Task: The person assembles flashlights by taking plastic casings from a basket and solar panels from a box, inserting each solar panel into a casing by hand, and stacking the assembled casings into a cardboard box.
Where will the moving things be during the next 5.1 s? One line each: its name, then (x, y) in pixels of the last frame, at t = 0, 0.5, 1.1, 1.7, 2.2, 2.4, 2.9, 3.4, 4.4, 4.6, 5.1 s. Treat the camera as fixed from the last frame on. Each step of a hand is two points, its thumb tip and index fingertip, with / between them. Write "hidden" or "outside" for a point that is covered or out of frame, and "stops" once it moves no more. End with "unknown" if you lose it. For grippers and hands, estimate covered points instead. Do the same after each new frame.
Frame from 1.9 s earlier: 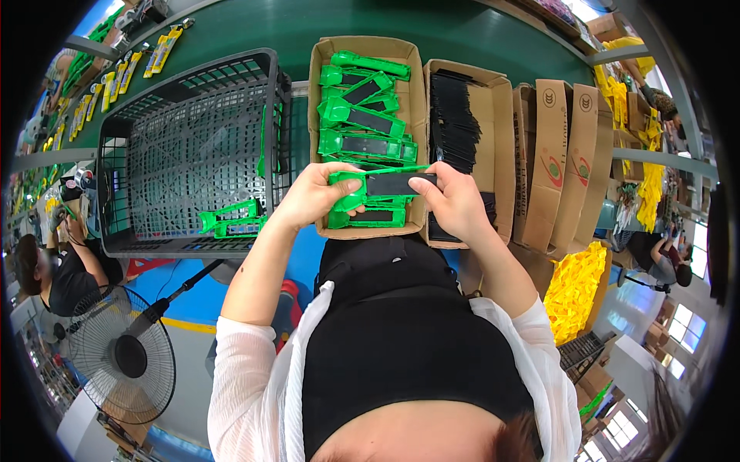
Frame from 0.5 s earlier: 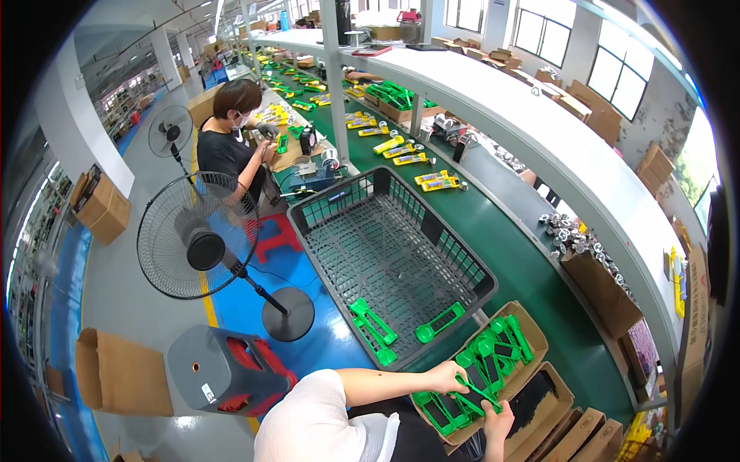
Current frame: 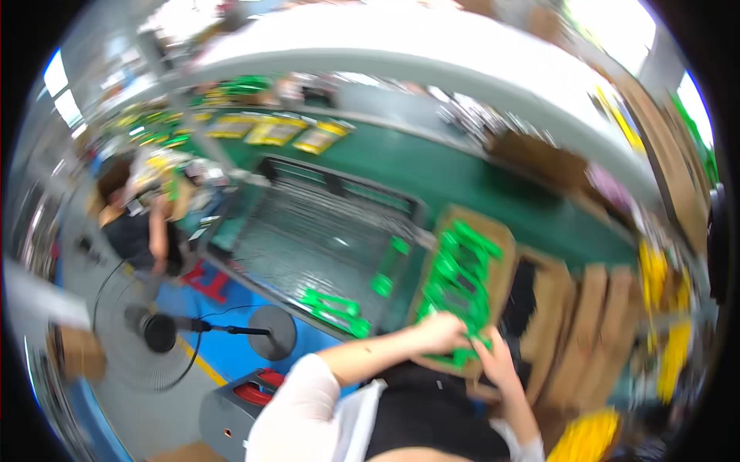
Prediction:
green flashlight casing: (465, 342) (509, 305) (572, 366) (583, 401) (575, 407) (545, 381) (499, 358) stops
black solar panel: (475, 309) (488, 306) (538, 352) (559, 384) (553, 389) (525, 371) (466, 333) stops
green flashlight casing: (331, 301) (331, 301) (331, 301) (331, 301) (331, 301) (331, 301) (331, 301) (326, 300) (500, 328) (510, 336) (504, 346)
black solar panel: hidden hidden hidden hidden hidden hidden (499, 338) (511, 336) (520, 355) (539, 360) (557, 333)
left hand: (463, 345)/(460, 337) (498, 303)/(491, 316) (542, 343)/(537, 356) (566, 373)/(556, 384) (558, 379)/(549, 392) (526, 353)/(515, 360) (450, 313)/(457, 298) (305, 284)/(309, 281) (475, 342)/(469, 364) (486, 347)/(479, 369) (478, 351)/(466, 370)
right hand: (472, 343)/(480, 338) (463, 367)/(499, 338) (493, 404)/(526, 380) (532, 430)/(553, 420) (516, 433)/(533, 431) (513, 411)/(524, 409) (500, 347)/(507, 337) (515, 342)/(517, 340) (532, 354)/(526, 359) (540, 365)/(534, 361) (558, 337)/(553, 334)

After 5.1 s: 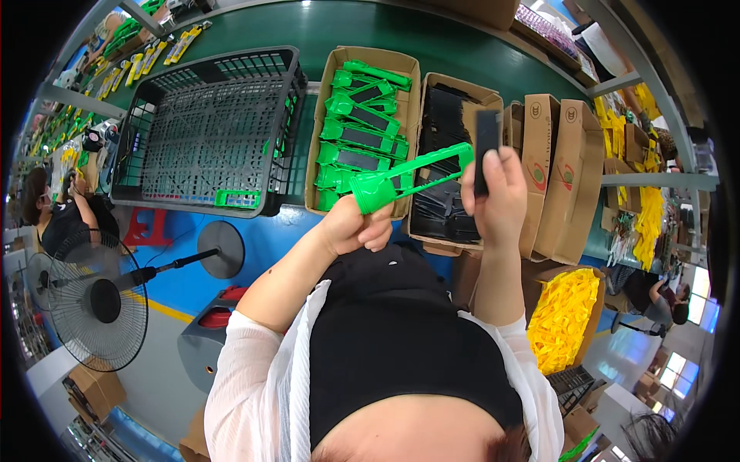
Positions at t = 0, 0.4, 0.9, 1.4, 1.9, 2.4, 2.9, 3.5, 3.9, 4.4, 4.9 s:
green flashlight casing: (412, 176) (401, 161) (379, 134) (399, 148) (403, 181) (403, 211) (388, 205) (396, 206) (412, 220) (428, 233) (453, 233)
black solar panel: (486, 150) (441, 184) (435, 189) (449, 184) (456, 204) (419, 212) (394, 204) (391, 203) (403, 211) (416, 222) (448, 230)
left hand: (381, 188)/(372, 217) (371, 181)/(363, 208) (346, 158)/(357, 170) (363, 184)/(367, 211) (373, 192)/(373, 185) (377, 206)/(382, 204) (368, 208)/(374, 200) (374, 199)/(369, 192) (388, 205)/(385, 203) (402, 219)/(397, 213) (427, 223)/(425, 218)
right hand: (488, 155)/(481, 154) (455, 197)/(449, 187) (451, 199)/(454, 200) (463, 195)/(465, 201) (475, 204)/(472, 211) (438, 210)/(440, 222) (413, 205)/(434, 200) (405, 205)/(422, 208) (413, 214)/(430, 218) (426, 224)/(440, 229) (477, 234)/(464, 239)

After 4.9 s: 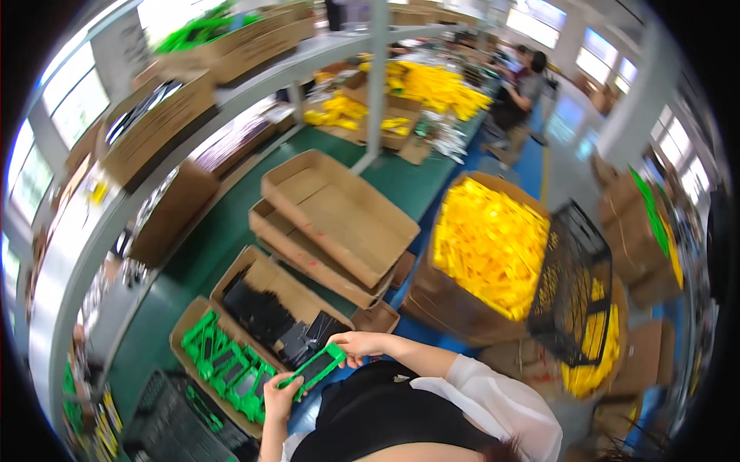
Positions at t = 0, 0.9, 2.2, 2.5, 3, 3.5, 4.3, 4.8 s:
green flashlight casing: (310, 370) (240, 432) (261, 411) (259, 408) (247, 417) (197, 411) (222, 385) (212, 408)
black solar panel: (314, 366) (272, 342) (278, 396) (275, 393) (245, 395) (215, 395) (226, 399) (233, 401)
green flashlight casing: (204, 416) (204, 416) (204, 416) (204, 416) (204, 416) (204, 416) (204, 416) (187, 420)
left hand: (299, 380)/(297, 378) (252, 436)/(247, 431) (271, 410)/(269, 403) (271, 403)/(267, 404) (267, 408)/(262, 411) (215, 387)/(221, 393) (237, 378)/(243, 383) (188, 396)/(181, 394)
right hand: (328, 345)/(332, 354) (285, 327)/(297, 332) (283, 381)/(290, 374) (280, 378)/(289, 371) (268, 408)/(269, 390) (257, 403)/(255, 390) (288, 374)/(293, 366) (307, 342)/(307, 332)

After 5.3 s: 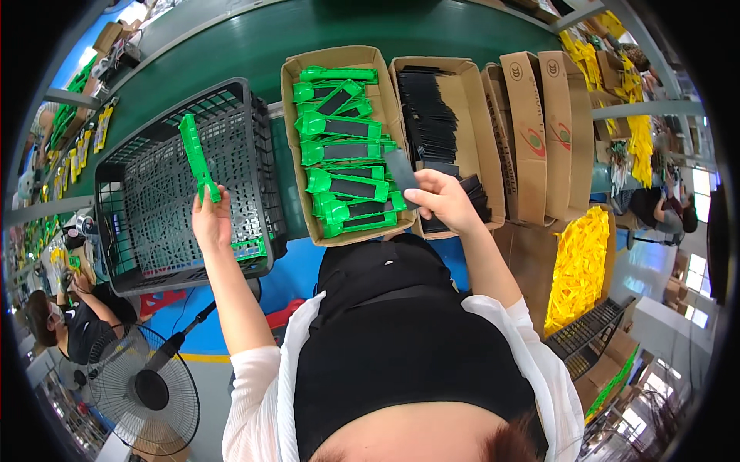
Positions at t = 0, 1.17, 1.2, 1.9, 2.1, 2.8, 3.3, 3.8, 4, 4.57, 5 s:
green flashlight casing: (198, 158) (384, 177) (365, 168) (367, 202) (367, 201) (375, 200) (378, 211) (366, 209) (373, 157) (332, 170) (338, 181)
black solar panel: (402, 174) (376, 174) (389, 180) (380, 201) (376, 196) hidden hidden (376, 208) (366, 197) (331, 159) (337, 172)
left hand: (207, 189)/(211, 184) (338, 208)/(348, 188) (326, 204)/(332, 185) (342, 204)/(345, 200) (343, 204)/(347, 199) (362, 208)/(352, 202) (378, 219)/(365, 213) (390, 206)/(368, 205) (361, 164)/(362, 169) (323, 144)/(338, 143) (333, 155)/(346, 168)
right hand: (409, 192)/(407, 184) (403, 187)/(404, 199) (406, 187)/(407, 200) (399, 198)/(418, 215) (397, 192)/(414, 203) (397, 199)/(414, 203) (386, 210)/(400, 213) (383, 228)/(396, 191) (376, 211)/(373, 159) (363, 236)/(375, 178) (364, 251)/(386, 186)

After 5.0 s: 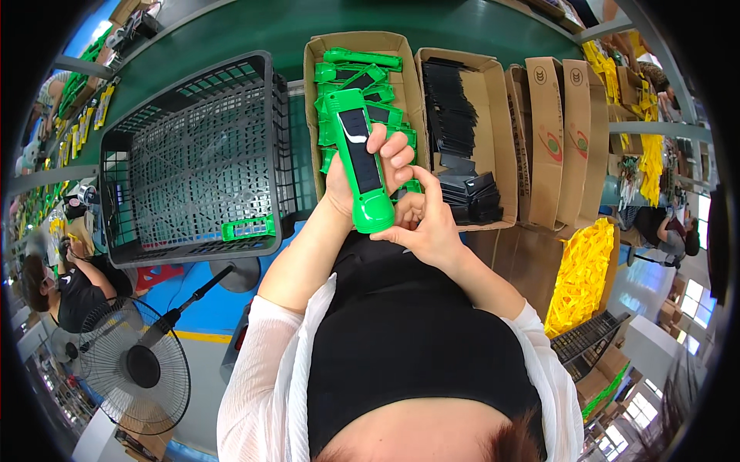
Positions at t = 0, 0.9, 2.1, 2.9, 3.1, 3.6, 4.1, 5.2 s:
green flashlight casing: (360, 159) (390, 184) hidden (369, 187) stops
black solar panel: (360, 150) hidden hidden (370, 184) stops
green flashlight casing: (249, 229) (249, 229) hidden (245, 227) (244, 217) (262, 233) (257, 222) (253, 155)
left hand: (358, 131)/(370, 146) (391, 177)/(384, 168) unknown
right hand: (379, 234)/(407, 170) (412, 193)/(423, 163) (432, 198)/(437, 184) (456, 157)/(460, 156) (457, 156)/(461, 155) (451, 161)/(457, 160) (466, 159)/(466, 159) (448, 171)/(455, 157)

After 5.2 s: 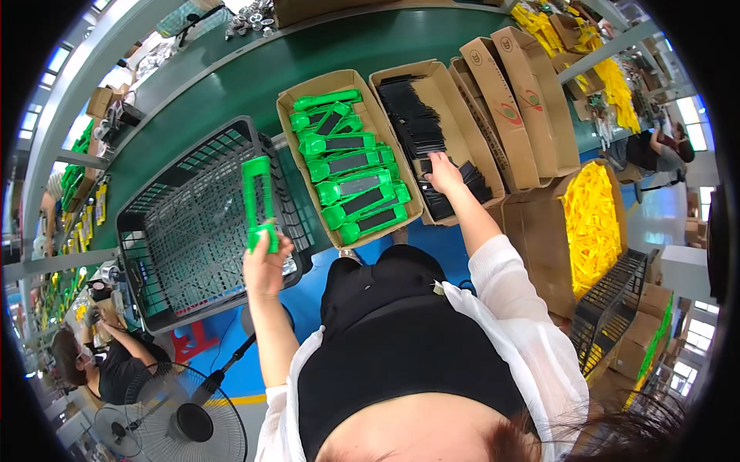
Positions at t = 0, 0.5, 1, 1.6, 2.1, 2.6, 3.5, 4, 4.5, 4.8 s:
green flashlight casing: (259, 203) (303, 196) (344, 161) (356, 150) (352, 201) (351, 202) (361, 208) (312, 200) (322, 210) (332, 213)
black solar panel: hidden (420, 166) (428, 156) (382, 164) (366, 194) (364, 194) (364, 205) (313, 193) (321, 207) (330, 207)
left hand: (261, 233)/(269, 222) (302, 226)/(306, 218) (335, 191)/(343, 185) (353, 177)/(360, 169) (331, 208)/(333, 203) (331, 211)/(333, 207) (355, 214)/(339, 213) (305, 171)/(320, 194) (315, 184)/(327, 212) (323, 184)/(332, 209)
right hand: (429, 174)/(431, 160) (428, 171)/(428, 162) (434, 149)/(443, 141) (393, 168)/(396, 168) (381, 182)/(389, 191) (378, 187)/(390, 196) (372, 197)/(383, 189) (375, 235)/(363, 194) (370, 272)/(373, 225) (371, 276)/(379, 236)

